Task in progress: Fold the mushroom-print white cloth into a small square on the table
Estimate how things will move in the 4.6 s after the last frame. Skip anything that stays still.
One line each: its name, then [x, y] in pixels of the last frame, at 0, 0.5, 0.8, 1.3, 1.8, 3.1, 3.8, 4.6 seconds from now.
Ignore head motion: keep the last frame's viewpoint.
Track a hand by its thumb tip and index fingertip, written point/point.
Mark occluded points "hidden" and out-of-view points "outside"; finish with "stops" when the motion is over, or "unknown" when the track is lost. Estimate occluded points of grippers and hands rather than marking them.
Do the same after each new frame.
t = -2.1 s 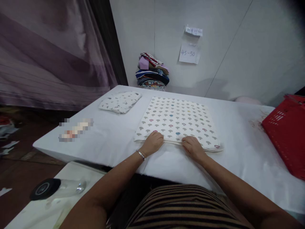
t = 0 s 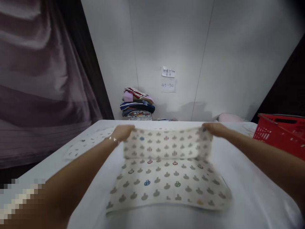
mushroom-print white cloth: [167, 164] [166, 155] [167, 160] [169, 159] [169, 161] [167, 160] [167, 160] [164, 162]
right hand: [204, 126]/[204, 128] [209, 99]/[205, 100] [211, 144]/[204, 142] [222, 181]/[211, 174] [233, 203]/[219, 192] [196, 198]/[188, 196] [196, 202]/[189, 200] [210, 207]/[201, 202]

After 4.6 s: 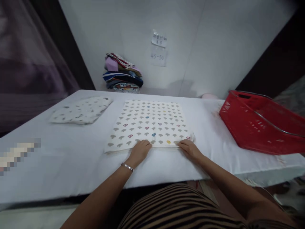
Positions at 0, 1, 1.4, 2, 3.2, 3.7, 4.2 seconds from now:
right hand: [180, 146]/[175, 146] [188, 137]/[196, 141] [192, 138]/[192, 139] [192, 138]/[192, 138] [189, 138]/[191, 138] [192, 140]/[192, 134] [192, 137]/[192, 133]

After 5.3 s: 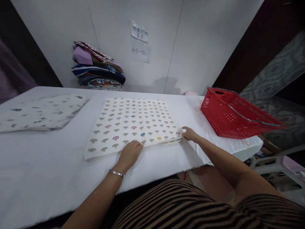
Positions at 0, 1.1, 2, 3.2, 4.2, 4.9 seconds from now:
mushroom-print white cloth: [135, 123] [136, 123] [143, 125] stops
left hand: [138, 147]/[142, 149] [141, 148]/[143, 149] [108, 155]/[112, 154] [124, 149]/[128, 146] [135, 147]/[136, 148] [133, 149]/[133, 153]
right hand: [182, 136]/[181, 129] [180, 144]/[176, 143] [154, 150]/[147, 147] [146, 145]/[142, 145] [147, 146]/[143, 147] [145, 144]/[142, 144]

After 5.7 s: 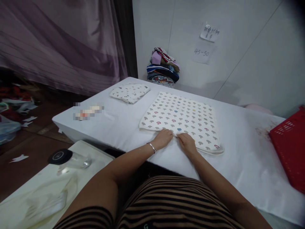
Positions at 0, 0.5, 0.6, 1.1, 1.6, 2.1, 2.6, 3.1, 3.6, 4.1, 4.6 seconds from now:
left hand: [171, 136]/[170, 138] [171, 138]/[170, 139] [172, 138]/[171, 139] [169, 139]/[169, 140] [169, 139]/[171, 139] [160, 133]/[164, 132] [160, 133]/[162, 133] [160, 134]/[160, 137] [161, 135]/[161, 137] [159, 135]/[160, 138] [165, 138]/[165, 138]

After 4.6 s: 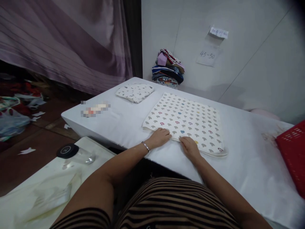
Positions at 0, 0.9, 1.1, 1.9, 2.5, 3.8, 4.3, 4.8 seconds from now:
mushroom-print white cloth: [187, 121] [183, 118] stops
left hand: [168, 138]/[169, 138] [171, 138]/[173, 140] [171, 138]/[173, 140] [172, 138]/[174, 139] [172, 138]/[173, 139] [172, 137]/[173, 140] [174, 140]/[177, 139] [192, 145]/[191, 147]
right hand: [182, 142]/[178, 139] [183, 144]/[178, 140] [200, 151]/[195, 147] [210, 153]/[206, 150] [211, 155]/[205, 152] [209, 151]/[207, 153] stops

